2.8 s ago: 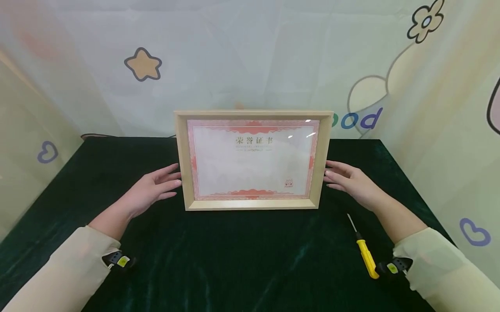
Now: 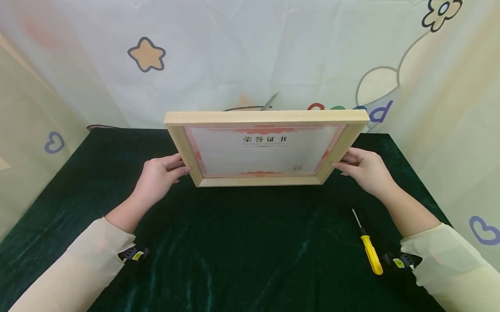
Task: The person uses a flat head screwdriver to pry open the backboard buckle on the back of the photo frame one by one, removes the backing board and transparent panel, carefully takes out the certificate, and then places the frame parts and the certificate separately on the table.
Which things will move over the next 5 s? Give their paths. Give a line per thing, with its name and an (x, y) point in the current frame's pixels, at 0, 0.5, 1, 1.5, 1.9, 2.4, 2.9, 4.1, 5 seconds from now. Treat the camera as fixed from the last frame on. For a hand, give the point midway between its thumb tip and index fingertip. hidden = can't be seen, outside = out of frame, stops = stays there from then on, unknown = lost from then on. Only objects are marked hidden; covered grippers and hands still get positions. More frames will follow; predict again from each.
wooden photo frame: (263, 150) (263, 151) (266, 152) (271, 155) (270, 161) (272, 168) (269, 178) (267, 192) (264, 201)
left hand: (197, 161) (197, 159) (197, 162) (195, 161) (189, 156) (193, 163) (195, 172) (200, 186) (202, 192)
right hand: (330, 157) (329, 157) (339, 149) (348, 145) (345, 149) (349, 155) unknown

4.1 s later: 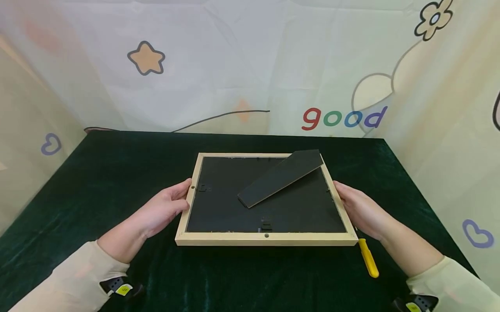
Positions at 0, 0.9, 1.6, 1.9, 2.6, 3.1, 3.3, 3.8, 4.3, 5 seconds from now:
wooden photo frame: (265, 196) (262, 205) stops
yellow-handled screwdriver: (364, 246) (364, 246) (364, 246) (364, 246) (364, 246) (364, 246) (364, 246) (364, 246) (364, 246) (343, 196)
left hand: (199, 190) (200, 196) (201, 197) (202, 197) (202, 197) (203, 199) stops
right hand: (330, 180) (322, 186) unknown

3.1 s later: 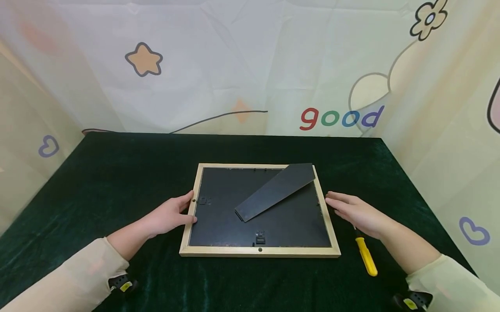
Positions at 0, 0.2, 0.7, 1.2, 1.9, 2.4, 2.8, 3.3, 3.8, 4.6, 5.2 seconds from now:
yellow-handled screwdriver: (362, 244) (362, 244) (362, 244) (363, 245) (341, 195) (321, 184) (305, 183) (287, 181) (264, 185) (239, 190) (224, 194)
right hand: (325, 194) (334, 197) (352, 229) (355, 235) (337, 194) (321, 182) (306, 180) (289, 179) (269, 182) (245, 188) (230, 191)

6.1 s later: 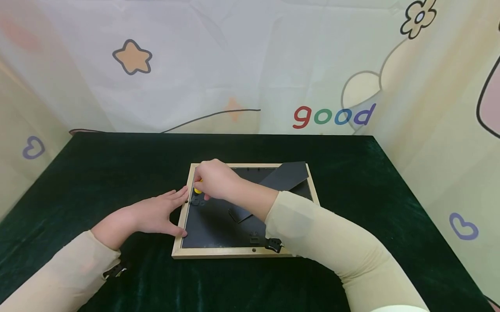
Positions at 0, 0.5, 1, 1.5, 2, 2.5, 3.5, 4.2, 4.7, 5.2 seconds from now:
yellow-handled screwdriver: (198, 190) (189, 190) (193, 187) (197, 184) (247, 176) (261, 202) (255, 210) (251, 212) (249, 215) (250, 221)
right hand: (203, 186) (193, 186) (185, 186) (204, 180) (250, 166) (263, 184) (255, 193) (250, 194) (247, 200) (248, 209)

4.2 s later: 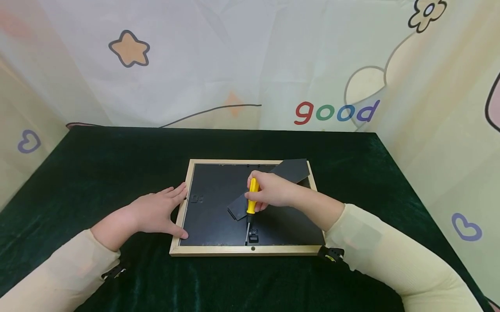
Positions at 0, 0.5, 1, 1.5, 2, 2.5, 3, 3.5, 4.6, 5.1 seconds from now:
yellow-handled screwdriver: (251, 210) (248, 214) (250, 220) (247, 224) (249, 229) (252, 227) (261, 208) (280, 189) (272, 171) (270, 174)
right hand: (250, 192) (246, 198) (248, 207) (245, 220) (246, 226) (251, 219) (262, 197) (280, 179) (270, 171) (268, 174)

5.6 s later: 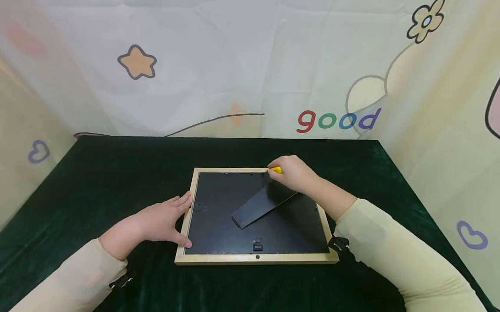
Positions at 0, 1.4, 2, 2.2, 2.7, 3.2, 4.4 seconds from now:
yellow-handled screwdriver: (274, 170) (272, 171) (263, 179) (262, 181) (264, 170) (267, 161) (290, 169)
right hand: (270, 170) (267, 171) (260, 178) (259, 180) (261, 171) (267, 158) (286, 161)

